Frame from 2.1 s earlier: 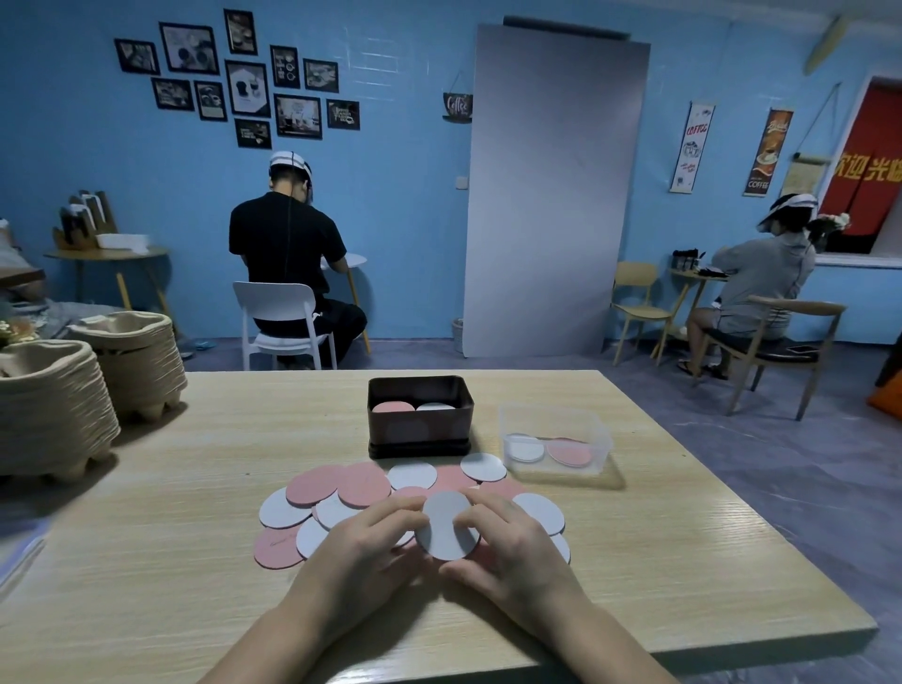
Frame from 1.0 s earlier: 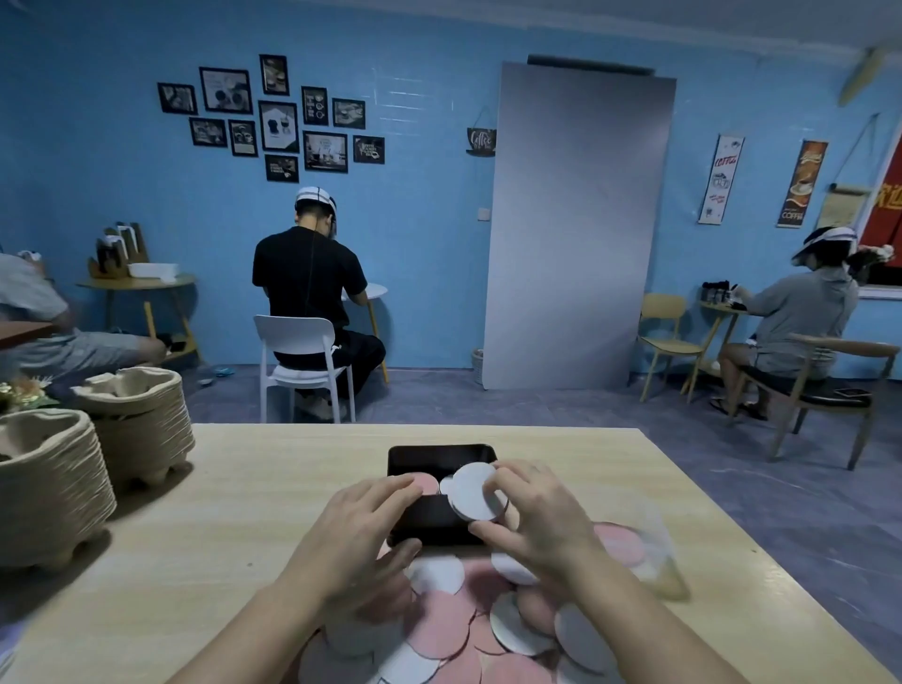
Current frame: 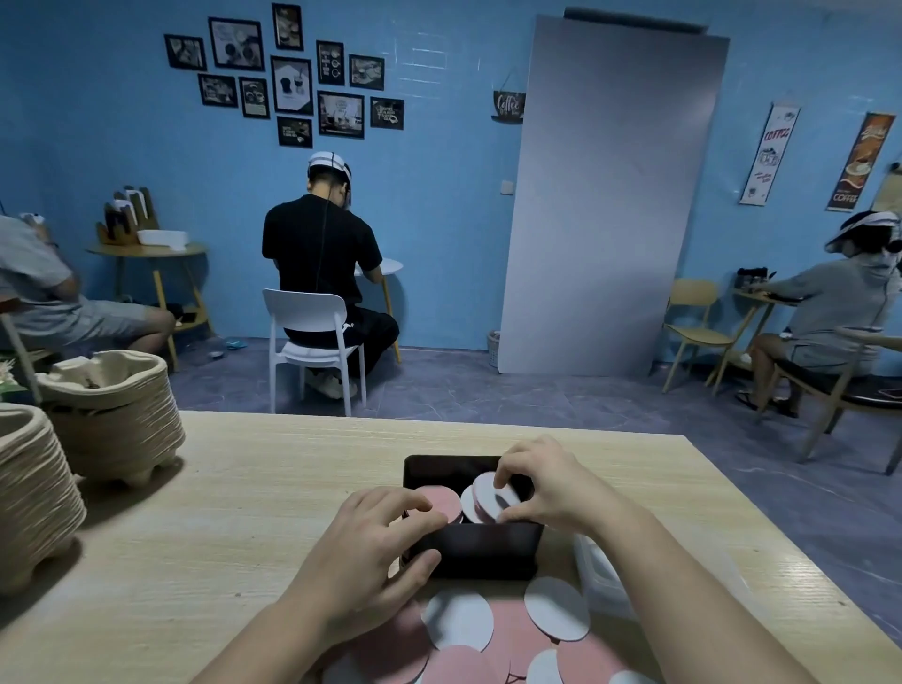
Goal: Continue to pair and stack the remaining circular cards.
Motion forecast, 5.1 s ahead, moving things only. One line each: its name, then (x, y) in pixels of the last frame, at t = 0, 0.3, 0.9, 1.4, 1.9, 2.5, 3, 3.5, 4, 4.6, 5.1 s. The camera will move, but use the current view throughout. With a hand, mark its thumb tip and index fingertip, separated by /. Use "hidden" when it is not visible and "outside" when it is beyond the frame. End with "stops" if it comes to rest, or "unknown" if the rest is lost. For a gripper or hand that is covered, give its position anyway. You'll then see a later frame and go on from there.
left hand: (433, 553)/(445, 522) (433, 547)/(446, 520) (458, 522)/(454, 517) (476, 523)/(464, 525) (419, 605)/(427, 578) outside outside outside outside/(458, 644) outside/(449, 666) outside/(458, 665)
right hand: (491, 522)/(497, 490) (487, 514)/(488, 490) (505, 498)/(506, 498) (515, 504)/(512, 504) (512, 589)/(510, 569) outside outside outside outside/(530, 664) outside/(496, 639) outside/(495, 669)

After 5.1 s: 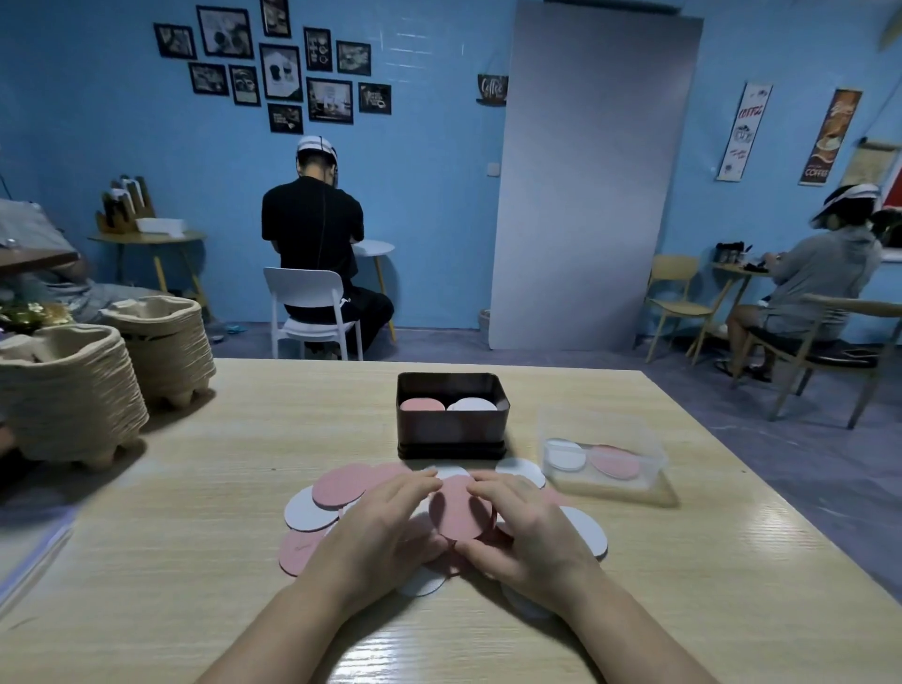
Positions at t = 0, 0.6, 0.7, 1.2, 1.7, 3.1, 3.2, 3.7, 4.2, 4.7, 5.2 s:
stack of round cards: (459, 508) (464, 508) (463, 510) (467, 517) (468, 514) (447, 511) (450, 510) (453, 513) (446, 515) (432, 511) (405, 492)
round white card: (423, 530) (423, 530) (423, 530) (423, 530) (421, 537) (445, 513) hidden hidden hidden hidden hidden
round pink card: (393, 483) (393, 483) (393, 483) (393, 483) (393, 483) (393, 483) (393, 483) (393, 483) (393, 483) (365, 483) (341, 484)
left hand: (440, 542)/(441, 487) (432, 527)/(437, 511) (432, 527)/(437, 514) (433, 524)/(436, 512) (433, 560)/(434, 501) (441, 549)/(429, 498) (425, 537)/(424, 498) (428, 536)/(429, 519) (424, 527)/(425, 516) (402, 533)/(406, 510) (346, 501)/(340, 467)
right hand: (461, 544)/(467, 489) (459, 553)/(464, 500) (459, 552)/(465, 505) (460, 557)/(479, 522) (461, 550)/(479, 516) (456, 546)/(474, 528) (462, 547)/(480, 526) (449, 553)/(470, 521) (445, 555)/(462, 524) (428, 548)/(454, 523) (403, 527)/(423, 497)

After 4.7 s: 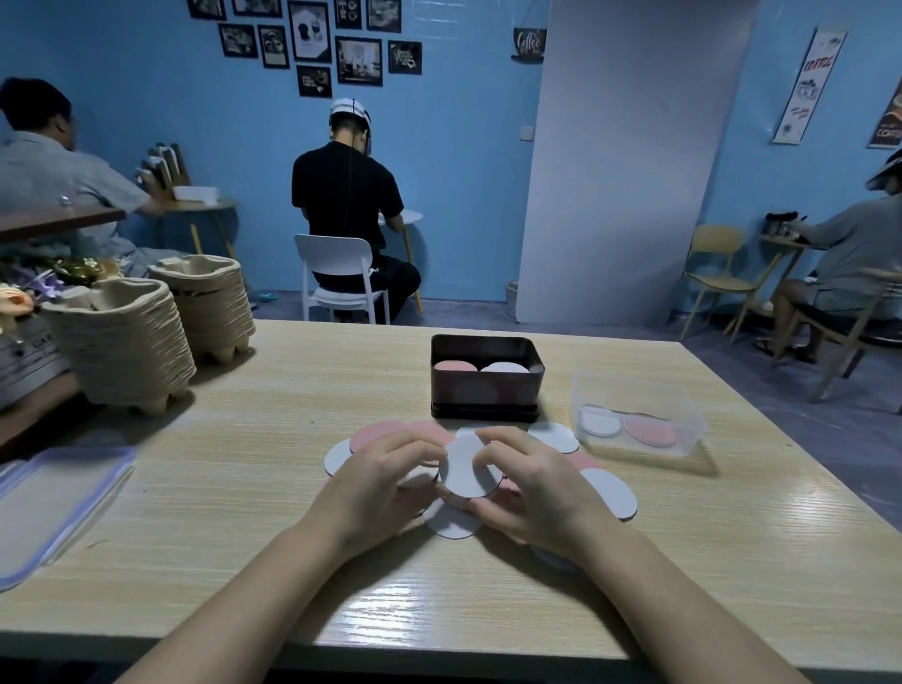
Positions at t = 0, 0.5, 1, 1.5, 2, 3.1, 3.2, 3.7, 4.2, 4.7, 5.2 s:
stack of round cards: (468, 465) (440, 446) (458, 451) (465, 455) (458, 458) (479, 446) (490, 444) (490, 456) (458, 466) (460, 470) (464, 470)
round pink card: (403, 435) (382, 438) (394, 437) (406, 447) (456, 459) hidden hidden hidden hidden hidden hidden
round pink card: hidden hidden hidden hidden hidden (431, 444) (432, 446) (439, 452) (456, 466) hidden hidden
left hand: (438, 485)/(442, 463) (384, 453)/(376, 422) (392, 457)/(380, 414) (410, 469)/(390, 431) (448, 487)/(447, 455) (427, 466)/(423, 443) (430, 468)/(424, 436) (440, 483)/(437, 431) (457, 503)/(454, 449) (440, 493)/(441, 472) (442, 492)/(447, 472)
right hand: (465, 498)/(489, 478) (439, 478)/(459, 452) (458, 482)/(473, 459) (465, 488)/(483, 467) (455, 491)/(472, 466) (480, 477)/(501, 458) (493, 473)/(511, 455) (490, 489)/(510, 467) (465, 502)/(483, 479) stops

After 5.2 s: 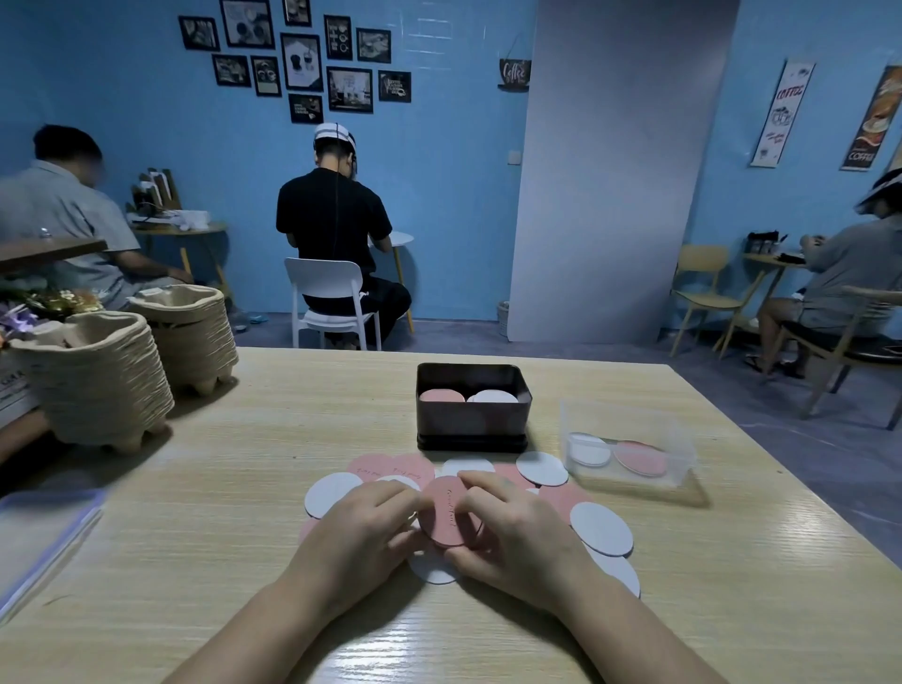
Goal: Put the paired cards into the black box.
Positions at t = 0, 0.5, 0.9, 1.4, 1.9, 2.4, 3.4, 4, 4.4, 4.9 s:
stack of round cards: (448, 511) (449, 466) (465, 367) (442, 385) (442, 394) stops
stack of round cards: hidden hidden hidden hidden (451, 524) (451, 524) (456, 499) (434, 513) stops
round white card: hidden hidden (390, 507) (390, 507) (390, 507) (402, 498) (392, 506) (432, 513) hidden hidden
left hand: (425, 534)/(431, 512) (430, 490)/(431, 473) (419, 429)/(428, 388) (419, 434)/(427, 398) (420, 425)/(429, 394) (399, 497)/(394, 495) (406, 526)/(395, 479) (414, 556)/(398, 525) (412, 541)/(398, 512) (403, 533)/(402, 524)
right hand: (445, 547)/(470, 524) (457, 499)/(466, 475) (471, 394)/(479, 374) (449, 405)/(455, 385) (461, 368)/(467, 367) (447, 499)/(456, 495) (444, 532)/(465, 496) (423, 553)/(439, 501) (437, 542)/(452, 499) (439, 553)/(450, 524)

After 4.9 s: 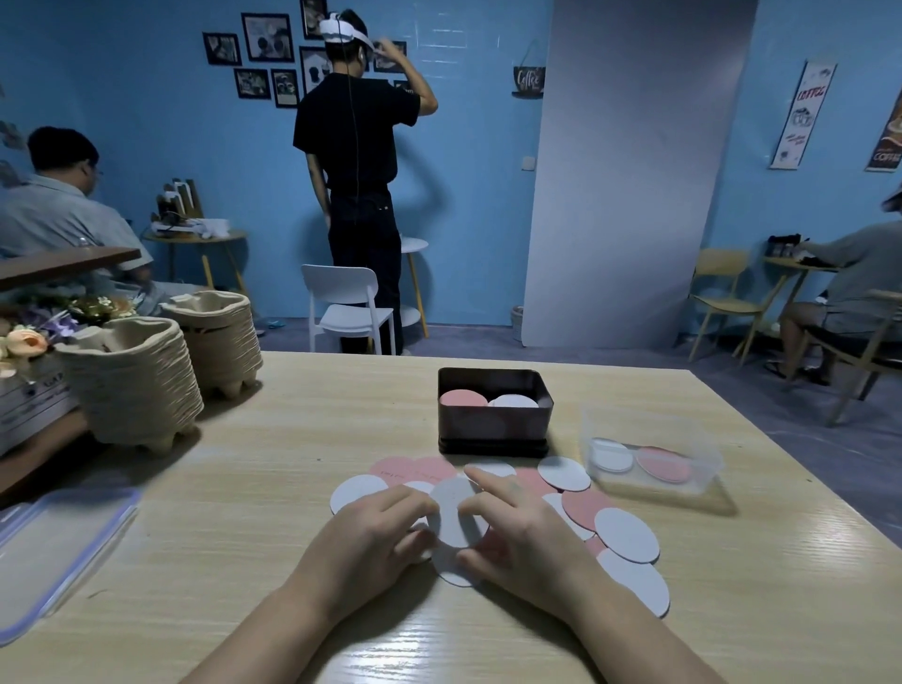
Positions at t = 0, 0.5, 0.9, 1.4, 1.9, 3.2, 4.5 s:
stack of round cards: (457, 512) (467, 501) (475, 494) (450, 507) (457, 509) (466, 499) (452, 501)
round white card: hidden (417, 506) (409, 484) (448, 507) hidden hidden hidden
round pink card: hidden hidden hidden hidden hidden (415, 506) (449, 501)
left hand: (429, 535)/(427, 527) (430, 523)/(420, 480) (418, 508)/(398, 471) (445, 538)/(439, 490) (432, 536)/(426, 524) (413, 538)/(412, 480) (422, 525)/(429, 504)
right hand: (464, 555)/(475, 527) (466, 538)/(478, 511) (474, 528)/(488, 510) (457, 543)/(459, 505) (465, 544)/(475, 518) (460, 541)/(484, 514) (456, 542)/(465, 509)

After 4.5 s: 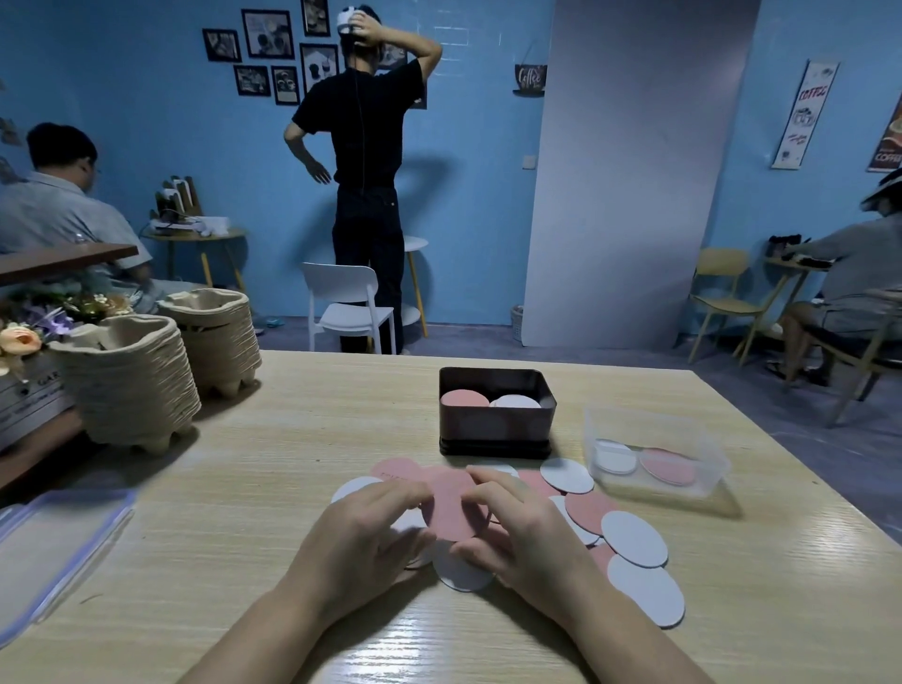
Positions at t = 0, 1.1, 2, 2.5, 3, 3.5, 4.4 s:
round white card: (358, 491) (387, 487) (449, 509) hidden hidden hidden hidden
round white card: hidden (402, 538) (402, 538) (402, 538) (397, 514) (455, 511) hidden
left hand: (424, 528)/(430, 507) (394, 513)/(370, 469) (430, 537)/(423, 516) (390, 575)/(389, 499) (399, 549)/(389, 488) (456, 549)/(451, 494) (392, 549)/(393, 497)
right hand: (458, 546)/(467, 512) (456, 545)/(471, 512) (455, 548)/(467, 519) (466, 545)/(490, 519) (464, 552)/(487, 527) (451, 554)/(470, 513) (457, 558)/(482, 527)

